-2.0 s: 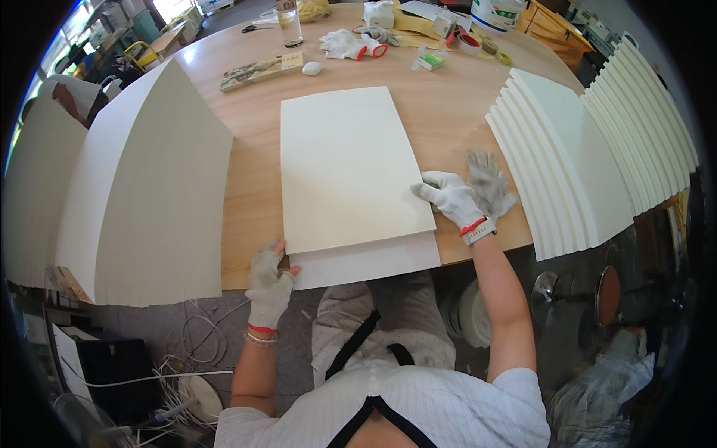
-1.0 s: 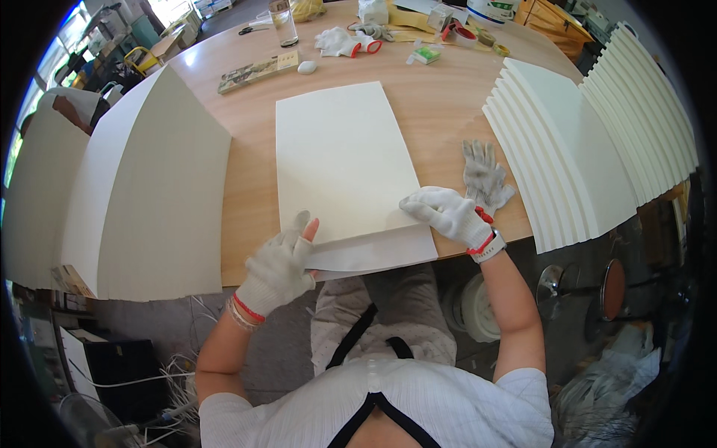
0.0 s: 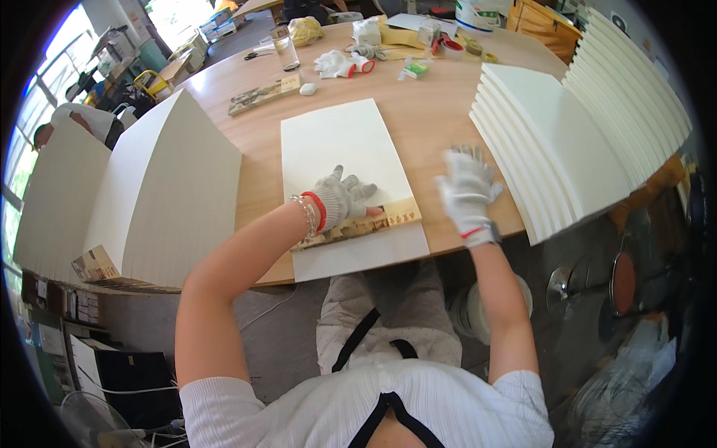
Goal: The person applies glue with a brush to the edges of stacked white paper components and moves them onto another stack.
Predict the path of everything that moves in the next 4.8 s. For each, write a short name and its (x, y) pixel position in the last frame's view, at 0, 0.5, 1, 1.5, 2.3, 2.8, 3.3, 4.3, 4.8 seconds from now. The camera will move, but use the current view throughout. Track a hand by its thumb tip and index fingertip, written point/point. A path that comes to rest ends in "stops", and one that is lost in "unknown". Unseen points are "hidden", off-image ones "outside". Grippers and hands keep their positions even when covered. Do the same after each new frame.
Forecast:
white paper block: (343, 166) (343, 157) (337, 160) (339, 162) (357, 166) (343, 165) (319, 157) (124, 186) (129, 163)
grey work glove with red cuff: (470, 162) (333, 228) (407, 199) (298, 242) (446, 198) (469, 163) stops
printed paper strip: (358, 225) (361, 218) (345, 224) (355, 220) (363, 224) (356, 219) (312, 210) (115, 238) (94, 250)
left hand: (331, 221)/(374, 199) (336, 229)/(385, 214) (330, 230)/(387, 204) (340, 222)/(389, 213) (319, 232)/(379, 215) (337, 235)/(363, 245) (309, 210)/(319, 219) (100, 243)/(97, 248) (433, 176)/(448, 148)
right hand: (440, 179)/(445, 162) (321, 252)/(316, 245) (413, 217)/(397, 200) (312, 253)/(305, 248) (447, 212)/(444, 204) (412, 162)/(406, 170) (384, 129)/(375, 126) (167, 123)/(196, 130) (448, 190)/(435, 186)

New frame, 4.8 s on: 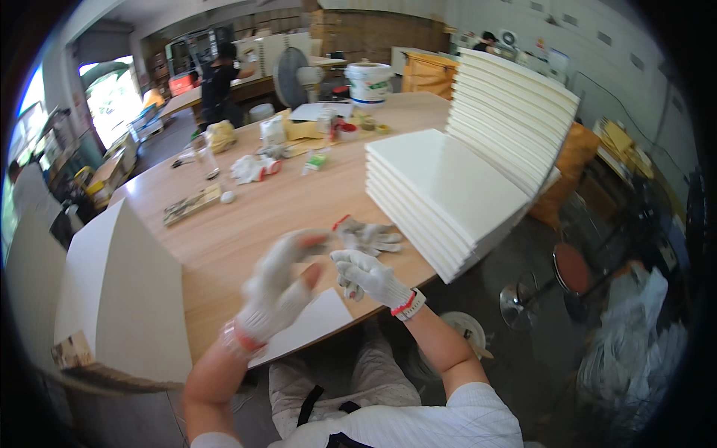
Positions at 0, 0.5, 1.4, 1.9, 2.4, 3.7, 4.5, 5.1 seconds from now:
white paper block: (448, 179) (451, 175) (274, 261) (269, 270) (267, 273) (260, 267) stops
left hand: (309, 262)/(316, 237) (437, 183)/(434, 200) (232, 288)/(237, 274) (229, 304)/(226, 304) (250, 363)/(234, 341) (243, 331)/(239, 328) (259, 315)/(302, 303) (261, 317)/(277, 302)
right hand: (340, 265)/(332, 264) (394, 302)/(384, 289) (330, 250)/(329, 255) (314, 261)/(315, 263) (312, 263)/(319, 266) (314, 297)/(317, 292) (243, 351)/(242, 347) (318, 270)/(326, 264)

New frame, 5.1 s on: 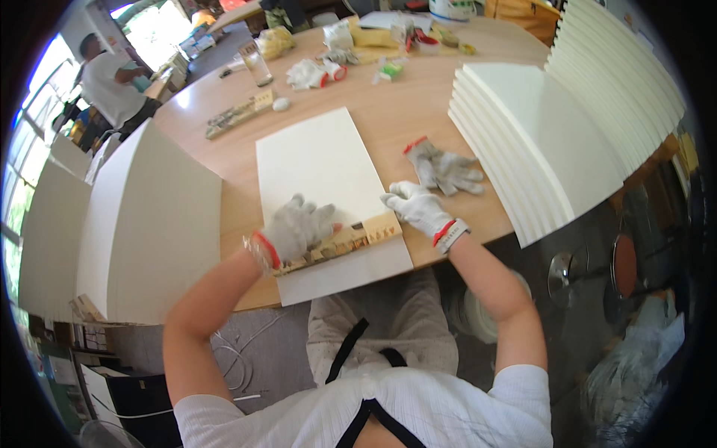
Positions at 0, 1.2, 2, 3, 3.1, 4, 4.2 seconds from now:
white paper block: (322, 185) (125, 202) (99, 218) stops
white paper block: (549, 129) (549, 129) (549, 129) (571, 131) (567, 128) (324, 187) (324, 188)
printed paper strip: (339, 242) (104, 312) (81, 308) stops
left hand: (312, 244)/(334, 228) (117, 305)/(77, 288) (81, 310)/(77, 319) (551, 129)/(556, 155) (554, 127)/(556, 150) (277, 214)/(280, 208) (279, 216)/(278, 217)
right hand: (387, 197)/(396, 191) (200, 127)/(194, 116) (203, 185)/(213, 177) (477, 279)/(478, 257) (476, 280)/(477, 258) (386, 187)/(385, 191) (384, 189)/(386, 190)

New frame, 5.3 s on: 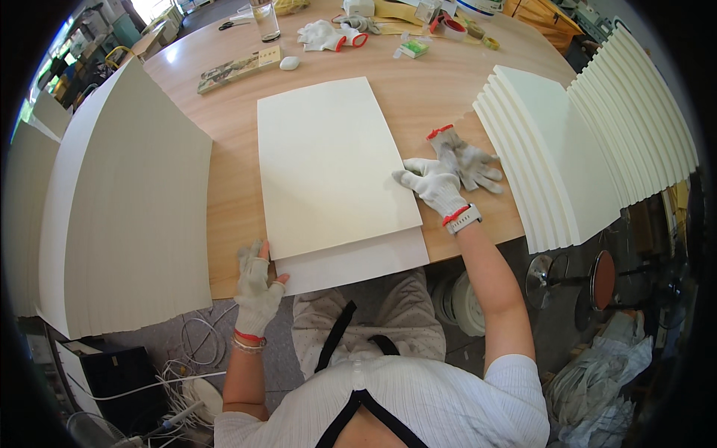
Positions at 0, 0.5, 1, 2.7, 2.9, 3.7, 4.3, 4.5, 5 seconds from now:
white paper block: (332, 166) (326, 166) (330, 159) (327, 157) (321, 152) (51, 184) (55, 190) stops
printed paper strip: hidden hidden (338, 228) (341, 215) (329, 216) (42, 308) (38, 322) stops
left hand: (281, 278)/(263, 244) (306, 287)/(304, 226) (287, 239)/(280, 237) (315, 238)/(340, 250) (306, 219)/(310, 233) (24, 291)/(22, 281) (37, 291)/(39, 292) (82, 348)/(35, 311) (562, 181)/(541, 183)
right hand: (394, 175)/(398, 173) (395, 212)/(396, 213) (388, 218)/(395, 208) (392, 157)/(390, 167) (382, 131)/(375, 140) (108, 71)/(123, 73) (144, 129)/(164, 139) (335, 167)/(328, 157) (442, 185)/(431, 173)

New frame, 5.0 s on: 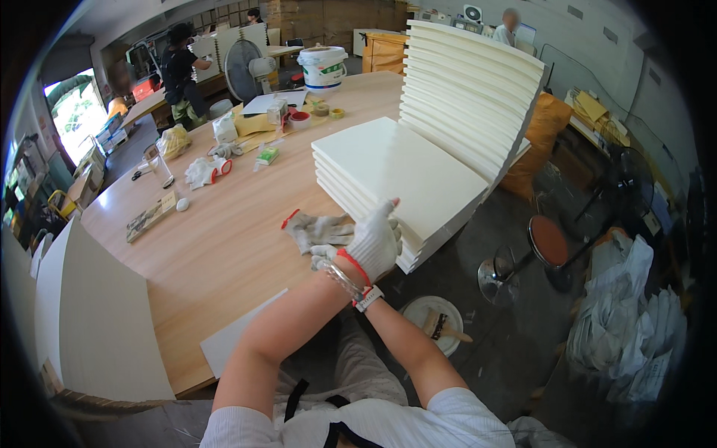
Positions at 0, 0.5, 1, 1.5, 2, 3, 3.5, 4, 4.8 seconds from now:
white paper block: (401, 174) (402, 159) (241, 254) (225, 275) (225, 276) (221, 270) (227, 269) (220, 268) (230, 266)
printed paper strip: hidden hidden hidden hidden hidden (244, 320) (251, 313) (254, 317) (251, 307)
left hand: (393, 201)/(388, 212) (390, 172)/(395, 173) (199, 282)/(209, 271) (198, 308)/(197, 311) (223, 366)/(201, 348) (215, 345)/(212, 339) (219, 321)/(226, 287) (222, 321)/(261, 304) (240, 334)/(253, 336)
right hand: (325, 257)/(317, 251) (318, 275)/(319, 265) (307, 223)/(298, 233) (273, 262)/(275, 264) (272, 266)/(279, 266) (279, 299)/(278, 293) (275, 285)/(275, 272) (214, 362)/(214, 360) (266, 255)/(275, 260)

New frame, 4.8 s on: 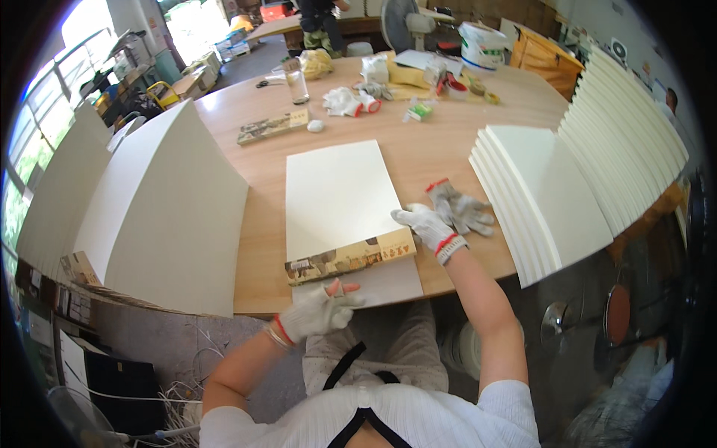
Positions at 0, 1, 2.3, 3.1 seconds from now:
white paper block: (344, 207) (113, 179) (110, 189) (110, 189)
printed paper strip: (351, 256) (104, 252) hidden hidden
left hand: (335, 283)/(346, 288) (78, 258)/(59, 247) (526, 202)/(536, 232) (495, 163)/(502, 167)
right hand: (390, 211)/(393, 218) (192, 111)/(191, 110) (428, 224)/(423, 232) (474, 232)/(465, 226)

